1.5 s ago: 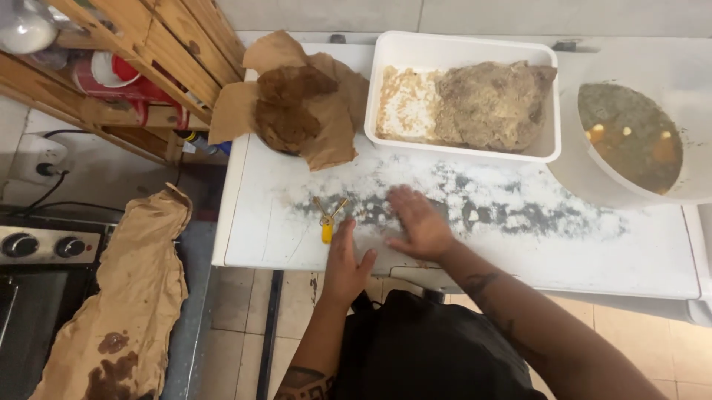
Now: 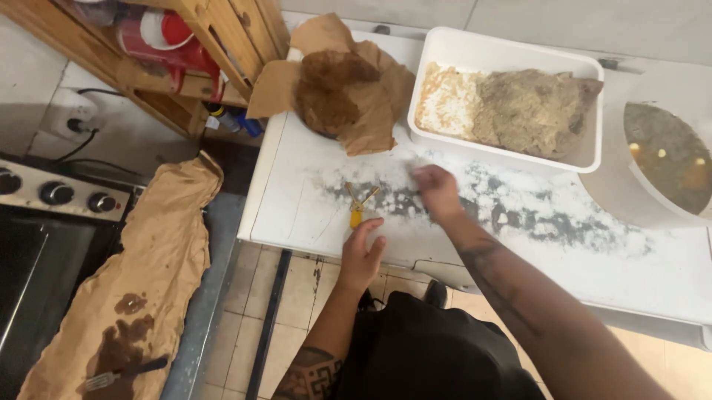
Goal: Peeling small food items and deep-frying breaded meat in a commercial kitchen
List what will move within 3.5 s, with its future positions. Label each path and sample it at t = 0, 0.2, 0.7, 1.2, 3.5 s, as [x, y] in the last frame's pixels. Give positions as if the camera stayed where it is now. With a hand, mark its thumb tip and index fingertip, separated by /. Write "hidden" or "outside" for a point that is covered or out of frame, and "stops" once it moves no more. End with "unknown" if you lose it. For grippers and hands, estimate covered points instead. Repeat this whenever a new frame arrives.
small shell peel scraps: hidden [477, 220] [527, 250] [547, 260] outside
left hand: [381, 239]/[382, 223] [405, 241]/[395, 216] [458, 241]/[465, 215] [433, 233]/[433, 218] outside
right hand: [422, 179]/[418, 182] [487, 188]/[486, 206] [538, 220]/[533, 229] [553, 236]/[546, 241] outside

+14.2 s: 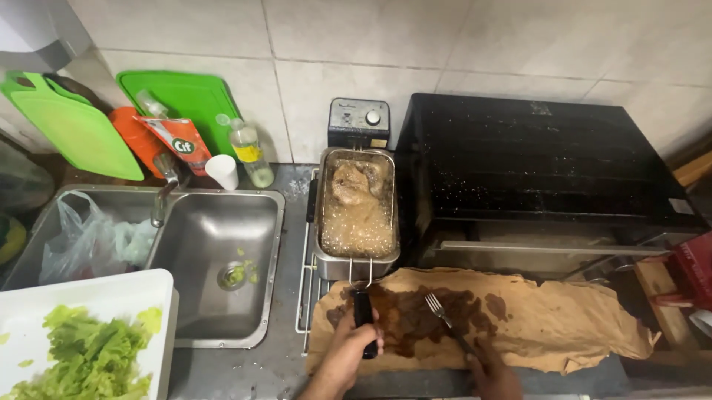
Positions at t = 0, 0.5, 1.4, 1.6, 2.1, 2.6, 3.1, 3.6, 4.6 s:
black-handled fork: [451, 324] [469, 314] [350, 190] [339, 197] [346, 198] [370, 200] [368, 208] [374, 211] [384, 189]
breaded meat cutlet: [356, 187] [356, 187] [353, 191] [349, 189] [352, 187] [354, 187] [348, 190] [353, 190] [365, 159]
left hand: [377, 332]/[379, 318] [379, 331]/[381, 320] [378, 327]/[382, 316] [369, 327]/[376, 316] [375, 325]/[376, 306] [379, 322]/[382, 300] [379, 323]/[382, 305] [375, 325]/[379, 305] [369, 314]/[374, 305]
right hand: [470, 358]/[477, 340] [499, 349]/[495, 333] [373, 202]/[374, 189] [369, 210]/[374, 221] [374, 211]/[382, 226] [395, 203]/[391, 199] [394, 227]/[391, 216] [399, 236]/[395, 221] [403, 226]/[403, 208]

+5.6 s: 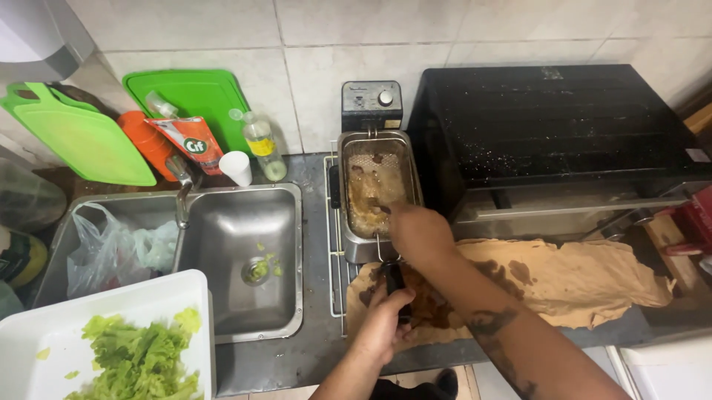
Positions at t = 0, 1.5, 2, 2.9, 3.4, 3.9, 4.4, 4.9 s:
black-handled fork: [384, 208] [391, 165] [380, 165] [385, 185] [383, 168] [384, 170] [389, 197] [389, 178]
right hand: [404, 227]/[402, 222] [405, 182]/[403, 172] [398, 175]/[389, 163] [403, 183]/[408, 191] [401, 169]/[396, 162] [403, 168]/[395, 164] [395, 211]/[401, 202] [404, 200]/[401, 184]

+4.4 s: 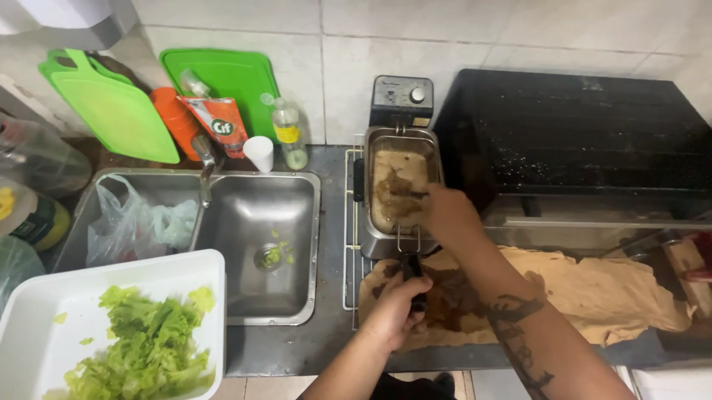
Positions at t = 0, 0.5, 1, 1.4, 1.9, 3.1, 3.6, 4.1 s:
black-handled fork: [414, 194] [414, 175] [410, 184] [406, 228] [433, 223] [429, 208] [432, 217] [398, 209]
right hand: [420, 209]/[425, 201] [427, 199]/[426, 182] [425, 215]/[412, 182] [431, 242]/[418, 227] [467, 246]/[445, 223] [446, 213]/[438, 205] [451, 216]/[445, 216] [422, 220]/[403, 205]

